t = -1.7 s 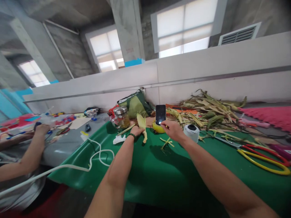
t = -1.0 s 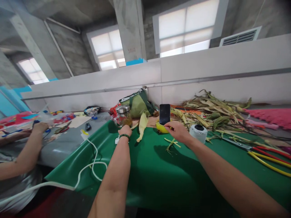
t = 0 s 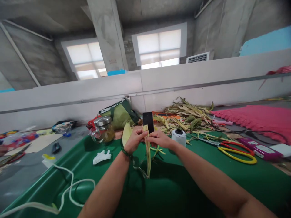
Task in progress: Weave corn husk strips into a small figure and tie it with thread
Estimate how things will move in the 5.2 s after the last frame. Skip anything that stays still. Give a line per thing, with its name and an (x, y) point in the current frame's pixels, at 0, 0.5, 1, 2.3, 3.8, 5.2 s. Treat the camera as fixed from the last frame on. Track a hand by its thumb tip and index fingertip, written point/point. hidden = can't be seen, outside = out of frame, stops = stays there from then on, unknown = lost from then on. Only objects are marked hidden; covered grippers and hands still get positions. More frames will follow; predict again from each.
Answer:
wide corn husk leaf: (148, 151) (154, 148) (151, 144) (150, 144) hidden (218, 144)
narrow corn husk strip: hidden hidden hidden hidden (141, 144) (139, 126)
left hand: (150, 130)/(145, 135) (149, 131)/(148, 133) (149, 132)/(149, 134) (149, 133)/(148, 134) (140, 126)/(141, 129) (154, 136)/(153, 141)
right hand: (145, 139)/(149, 144) (149, 138)/(152, 140) (150, 132)/(153, 136) (150, 133)/(149, 133) unknown

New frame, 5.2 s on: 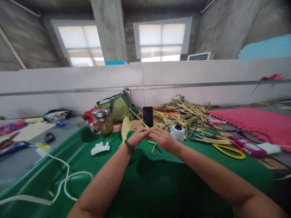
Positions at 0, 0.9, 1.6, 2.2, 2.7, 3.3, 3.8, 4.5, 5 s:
narrow corn husk strip: (140, 120) (139, 132) (158, 141) (155, 148) (155, 134) (146, 138) (146, 130) (161, 131) (149, 119)
left hand: (155, 131)/(153, 136) (157, 132)/(154, 134) (158, 136)/(156, 134) (155, 135)/(154, 133) (156, 136)/(157, 134) (157, 132)/(155, 133) (155, 133)/(155, 133) (156, 132)/(156, 132) (157, 131)/(157, 131)
right hand: (150, 137)/(149, 139) (154, 134)/(152, 136) (154, 134)/(159, 131) (155, 133)/(155, 135) (155, 133)/(156, 137) (156, 133)/(156, 134) (155, 134)/(155, 136) (156, 132)/(157, 135) (156, 130)/(157, 131)

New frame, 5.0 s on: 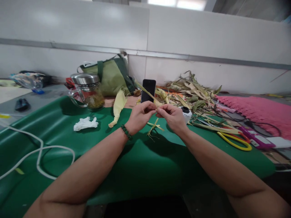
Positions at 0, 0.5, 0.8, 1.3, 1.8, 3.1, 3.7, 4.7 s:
narrow corn husk strip: (149, 94) (156, 105) (143, 113) (142, 97) (148, 107) (153, 98) (145, 106) (153, 122)
right hand: (157, 109)/(157, 111) (156, 109)/(158, 113) (156, 110)/(163, 107) (155, 113)/(157, 114) (156, 113)/(156, 115) (157, 111)/(157, 115) (159, 109)/(159, 110) (157, 110)/(159, 109)

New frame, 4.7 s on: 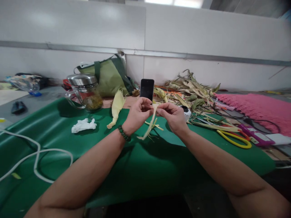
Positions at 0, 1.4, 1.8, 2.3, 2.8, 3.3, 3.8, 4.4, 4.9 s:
narrow corn husk strip: (151, 122) (146, 122) (146, 99) (146, 98) (154, 91) (153, 92) (150, 93) (151, 94) (153, 94)
left hand: (159, 110)/(153, 105) (160, 110)/(155, 112) (158, 109)/(155, 114) (158, 109)/(154, 112) (157, 110)/(153, 112) (158, 113)/(155, 112) stops
right hand: (156, 110)/(157, 109) (155, 109)/(155, 111) (155, 109)/(156, 111) (155, 110)/(155, 111) (155, 108)/(155, 111) (155, 108)/(157, 113) (155, 110)/(155, 111) (153, 113)/(155, 115) (152, 112)/(157, 117)

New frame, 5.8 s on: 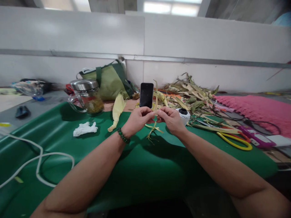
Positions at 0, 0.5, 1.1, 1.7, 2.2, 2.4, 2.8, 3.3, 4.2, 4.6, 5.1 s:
narrow corn husk strip: (156, 98) (154, 97) (155, 99) (157, 101) (160, 107) (159, 108) (155, 110) (151, 99) (143, 94) (145, 95) (144, 100)
red and yellow scissors: (227, 137) (227, 137) (227, 137) (227, 137) (227, 137) (227, 137) (227, 137) hidden hidden (272, 156) (227, 162)
left hand: (159, 114)/(154, 116) (158, 113)/(155, 114) (158, 114)/(156, 115) (157, 112)/(155, 114) (159, 114)/(156, 113) (158, 115)/(156, 114) (159, 116)/(154, 116) (149, 107)/(145, 107) (147, 106)/(143, 106) (149, 108)/(144, 107) (151, 112)/(148, 110)
right hand: (155, 110)/(157, 115) (155, 113)/(157, 114) (156, 111)/(156, 115) (156, 111)/(156, 115) (155, 112)/(157, 117) (155, 111)/(156, 117) (153, 114)/(156, 119) (202, 117)/(195, 117) unknown

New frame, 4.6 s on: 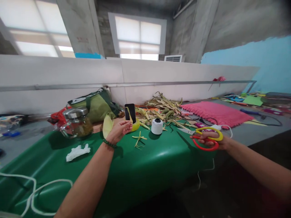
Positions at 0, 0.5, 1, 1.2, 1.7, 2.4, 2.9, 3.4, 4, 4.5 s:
narrow corn husk strip: (130, 114) (129, 118) (133, 122) (135, 124) (137, 127) (138, 130) (129, 123) (130, 123) (129, 122) hidden
red and yellow scissors: (200, 136) (180, 145) (169, 136) (167, 137) (167, 138) (167, 139) (185, 129) (185, 139) stops
left hand: (133, 123)/(130, 123) (135, 125)/(133, 124) (137, 127)/(135, 127) (139, 129)/(137, 128) (140, 130)/(138, 129) (141, 132)/(139, 132) (133, 121)/(130, 122) (133, 120)/(130, 123) (132, 120)/(131, 123) (140, 139)/(139, 139)
right hand: (197, 132)/(198, 137) (174, 146)/(174, 141) (162, 142)/(163, 129) (160, 143)/(162, 130) (161, 144)/(163, 133) (160, 143)/(165, 137) (183, 127)/(185, 130) (167, 129)/(166, 130) (129, 123)/(129, 124) (136, 118)/(139, 122)

